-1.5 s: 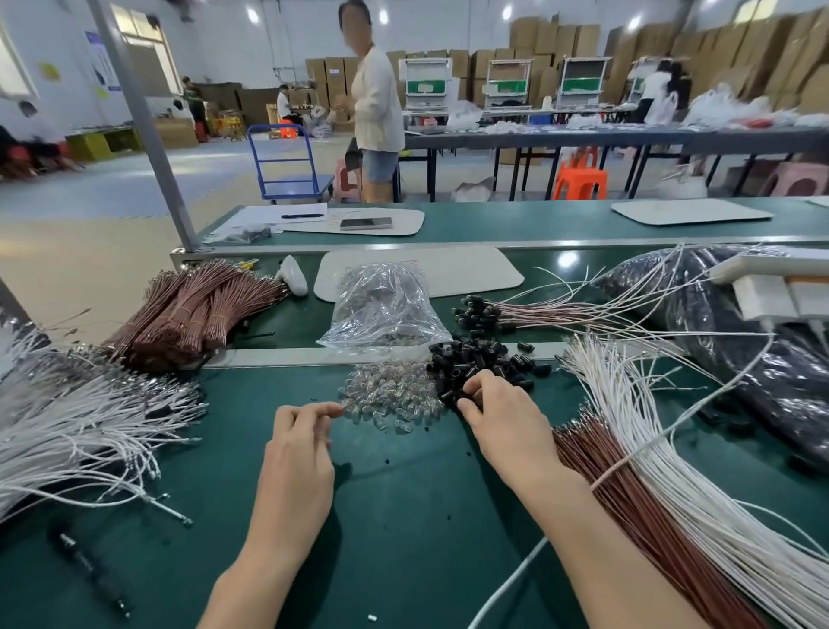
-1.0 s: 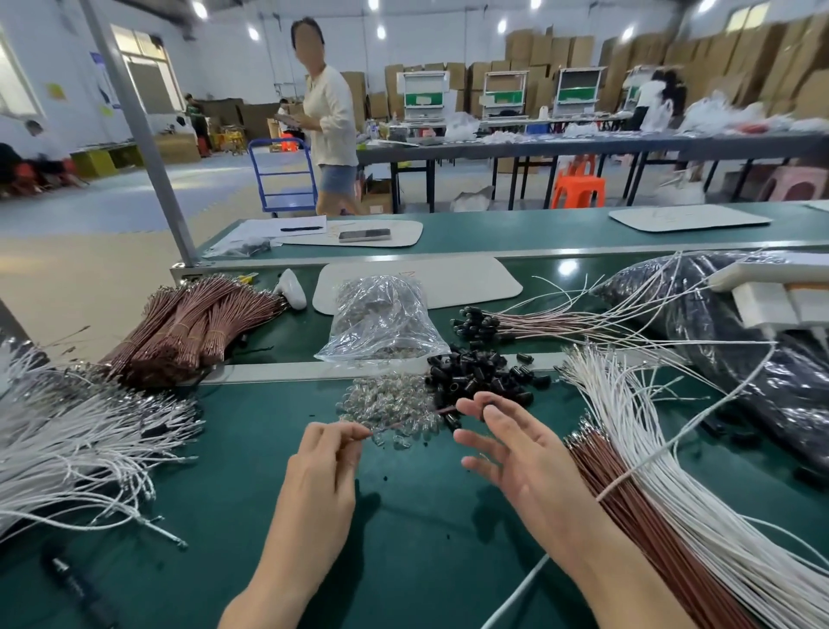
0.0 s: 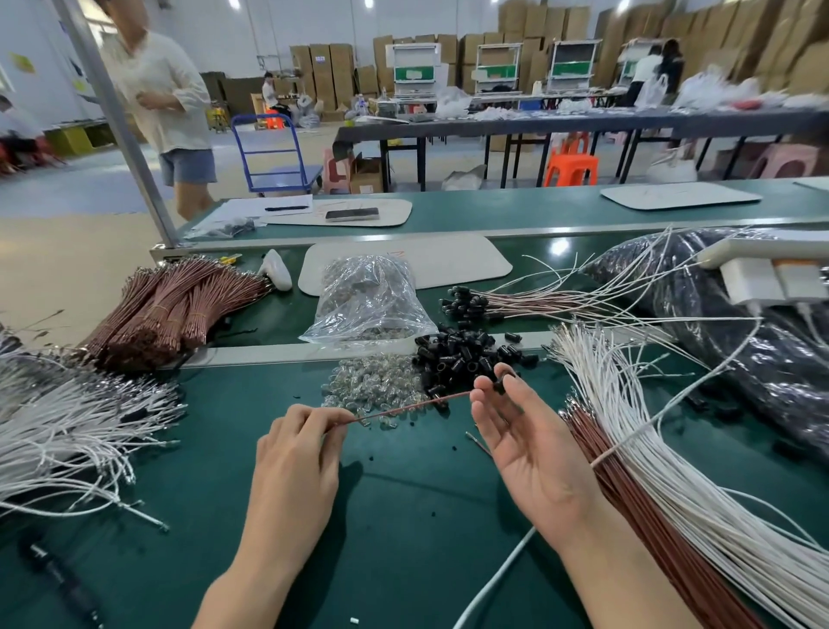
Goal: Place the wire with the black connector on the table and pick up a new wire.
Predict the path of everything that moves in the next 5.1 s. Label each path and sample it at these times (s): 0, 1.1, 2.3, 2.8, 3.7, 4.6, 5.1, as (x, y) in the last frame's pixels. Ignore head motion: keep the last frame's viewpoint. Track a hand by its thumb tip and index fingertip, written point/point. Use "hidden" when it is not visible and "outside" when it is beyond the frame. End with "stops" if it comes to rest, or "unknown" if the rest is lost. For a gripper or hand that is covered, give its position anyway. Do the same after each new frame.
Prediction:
brown wire: (369, 416) (387, 420) (407, 428) (448, 405) (482, 387) (492, 376) (491, 374)
black connector sleeve: (500, 385) (461, 401) (464, 394) (458, 398) (448, 411) stops
left hand: (339, 434)/(350, 423) (373, 434)/(380, 428) (386, 447)/(389, 442) (395, 453)/(398, 448) (375, 428)/(377, 426) (161, 377)/(174, 375) (239, 235)/(240, 228)
right hand: (500, 380)/(488, 369) (455, 410)/(448, 385) (464, 401)/(459, 369) (457, 405)/(450, 375) (445, 419)/(437, 393) (444, 423)/(435, 400) (444, 423)/(434, 401)

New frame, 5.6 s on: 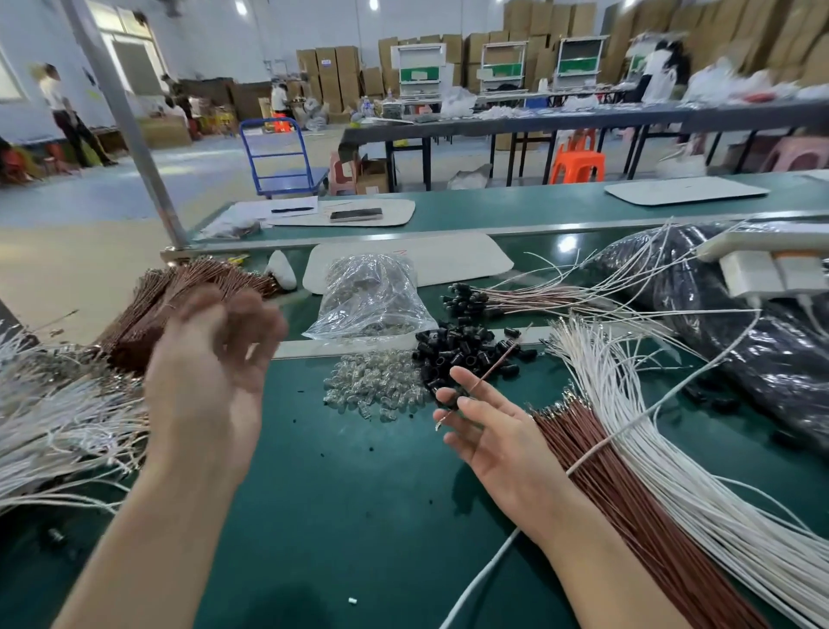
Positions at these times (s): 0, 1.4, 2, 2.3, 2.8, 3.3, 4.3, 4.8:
brown wire: (492, 370) (537, 347) (544, 349) (541, 352) (537, 358) (538, 358) (505, 367) (487, 370)
black connector sleeve: (461, 394) (508, 367) (511, 363) (507, 372) (503, 372) (505, 371) (478, 384) (456, 393)
white wire: hidden (384, 428) (382, 425) (379, 418) (377, 418) (381, 420) (329, 471) (310, 483)
left hand: (222, 315)/(220, 297) (401, 427)/(398, 441) (408, 423)/(402, 435) (401, 417)/(393, 426) (400, 407)/(392, 425) (404, 412)/(396, 430) (430, 425)/(423, 412) (428, 420)/(417, 428)
right hand: (453, 404)/(445, 374) (508, 375)/(496, 350) (512, 370)/(507, 342) (504, 379)/(504, 348) (503, 381)/(500, 352) (505, 379)/(501, 351) (478, 390)/(468, 363) (457, 397)/(449, 372)

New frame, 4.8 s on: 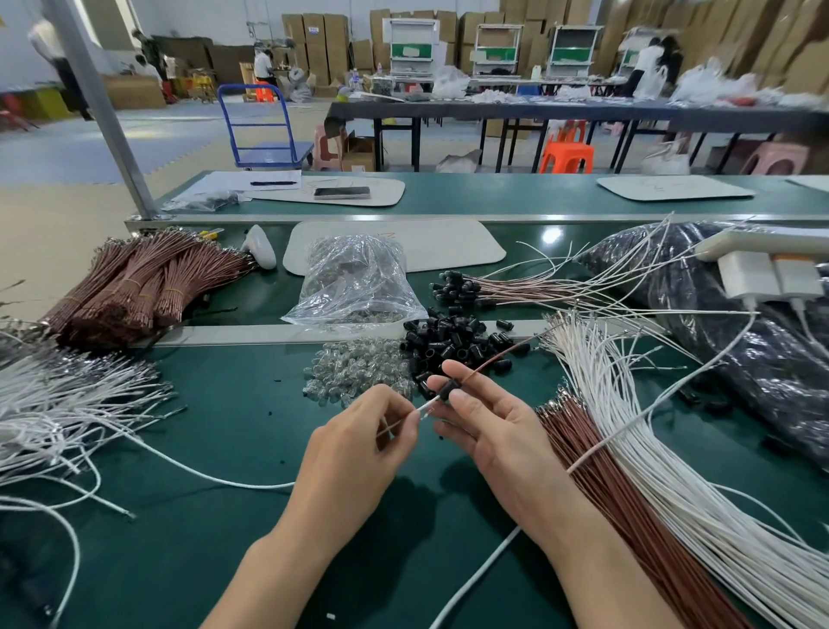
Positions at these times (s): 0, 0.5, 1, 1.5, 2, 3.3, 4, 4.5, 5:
brown wire: (483, 366) (485, 365) (486, 362) (530, 351) (542, 359) (536, 354) (521, 361) (513, 358) (523, 362)
black connector sleeve: (448, 389) (449, 386) (448, 386) (484, 369) (495, 366) (475, 379) (444, 397) (438, 400) (455, 390)
white wire: (285, 486) (276, 492) (288, 485) (379, 431) (409, 401) (509, 350) (525, 337) (523, 313) (533, 285)
left hand: (418, 418)/(405, 427) (415, 405)/(412, 423) (420, 410)/(418, 412) (408, 415)/(404, 417) (403, 410)/(404, 418) (408, 417)/(408, 415) (417, 423)/(412, 423) (419, 416)/(420, 415) (413, 403)/(423, 407)
right hand: (449, 394)/(441, 366) (453, 392)/(441, 359) (452, 391)/(442, 360) (484, 379)/(476, 350) (497, 378)/(489, 346) (470, 388)/(460, 356) (443, 403)/(431, 370) (436, 405)/(424, 374) (456, 398)/(442, 366)

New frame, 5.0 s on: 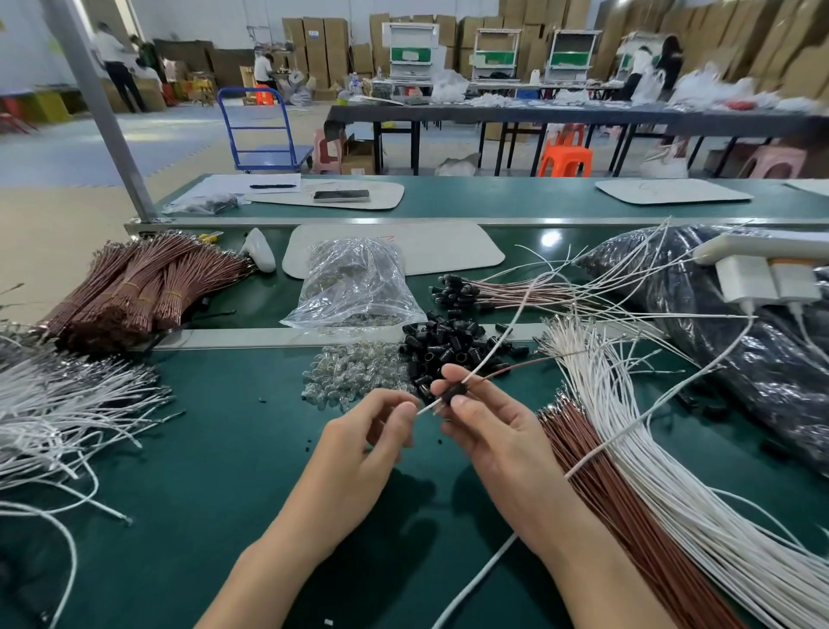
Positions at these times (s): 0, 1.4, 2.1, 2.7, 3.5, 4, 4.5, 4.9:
brown wire: (521, 364) (536, 383) (521, 395) (523, 394) (521, 392) (514, 391) (521, 396) (525, 402)
black connector sleeve: (453, 393) (451, 403) (456, 410) (451, 411) (455, 404) (440, 406) (447, 408) (455, 406)
white wire: (531, 288) (568, 357) (598, 420) (597, 419) (595, 418) (597, 419) stops
left hand: (411, 406)/(421, 410) (421, 408)/(429, 437) (429, 419)/(429, 438) (422, 412)/(428, 436) (427, 419)/(428, 434) (416, 412)/(417, 433) (421, 416)/(428, 431) (423, 420)/(427, 434)
right hand: (454, 400)/(440, 369) (437, 412)/(433, 365) (438, 419)/(440, 383) (425, 425)/(427, 387) (434, 416)/(432, 389) (449, 401)/(429, 386) (431, 411)/(425, 397) (432, 417)/(436, 397)

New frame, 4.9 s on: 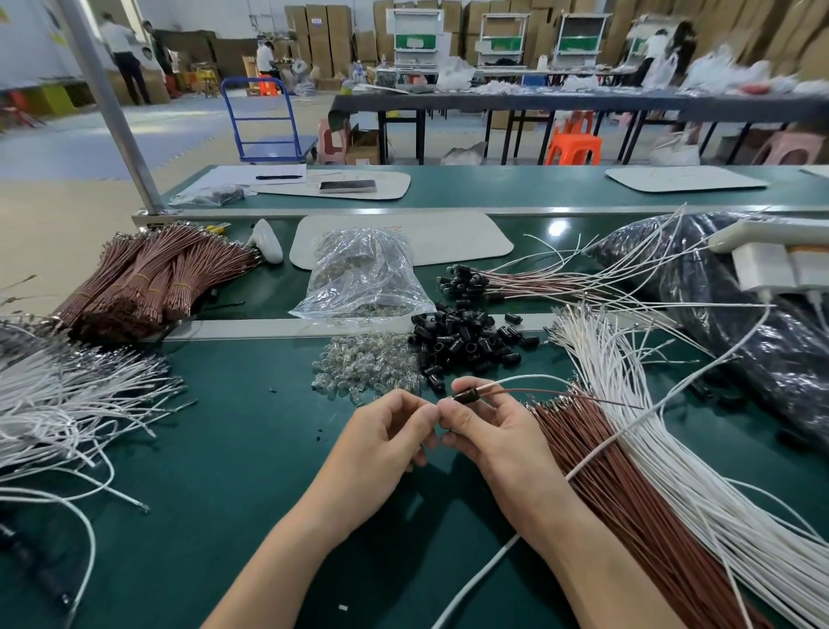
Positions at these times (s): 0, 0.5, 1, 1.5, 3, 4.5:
brown wire: (538, 392) (536, 387) (555, 389) (560, 390) (550, 393) (549, 397)
black connector sleeve: (466, 396) (467, 396) (485, 388) (493, 383) (486, 390) (486, 393)
white wire: (613, 415) (611, 415) (624, 419) (632, 416) (614, 412) (613, 417)
left hand: (433, 410)/(438, 424) (433, 411)/(437, 419) (380, 398)/(380, 377) (382, 394)/(387, 381) (437, 407)/(444, 398) (434, 407)/(440, 401)
right hand: (443, 407)/(446, 387) (442, 407)/(444, 389) (455, 394)/(464, 374) (463, 392)/(470, 370) (459, 396)/(466, 378) (457, 399)/(468, 382)

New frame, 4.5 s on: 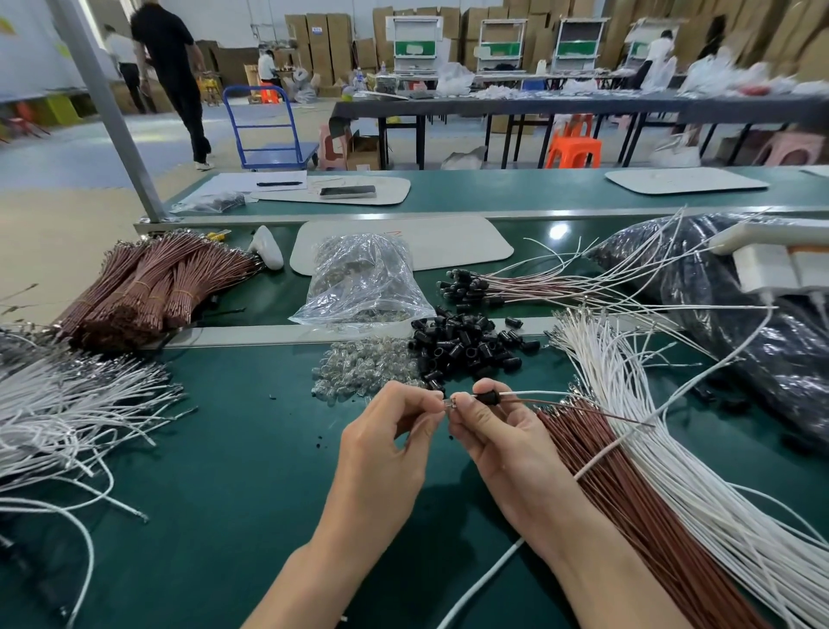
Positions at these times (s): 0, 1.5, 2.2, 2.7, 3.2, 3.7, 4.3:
brown wire: (551, 402) (548, 407) (550, 404) (542, 406) (534, 396) (531, 398) (536, 407)
black connector sleeve: (487, 398) (478, 404) (483, 406) (473, 405) (449, 396) (440, 403) (420, 403)
white wire: (615, 421) (613, 425) (614, 428) (609, 427) (599, 418) (593, 409) (574, 406)
small clear plastic insert: (444, 406) (437, 413) (442, 412) (437, 409) (428, 401) (425, 404) (405, 404)
left hand: (435, 413)/(441, 407) (443, 419)/(443, 410) (445, 422)/(439, 402) (438, 418)/(437, 411) (433, 411)/(429, 402) (430, 414)/(432, 401) (440, 409)/(419, 409)
right hand: (458, 404)/(469, 387) (448, 407)/(458, 393) (455, 405)/(467, 393) (449, 404)/(446, 393) (460, 385)/(438, 391) (450, 392)/(433, 398) (444, 396)/(442, 393)

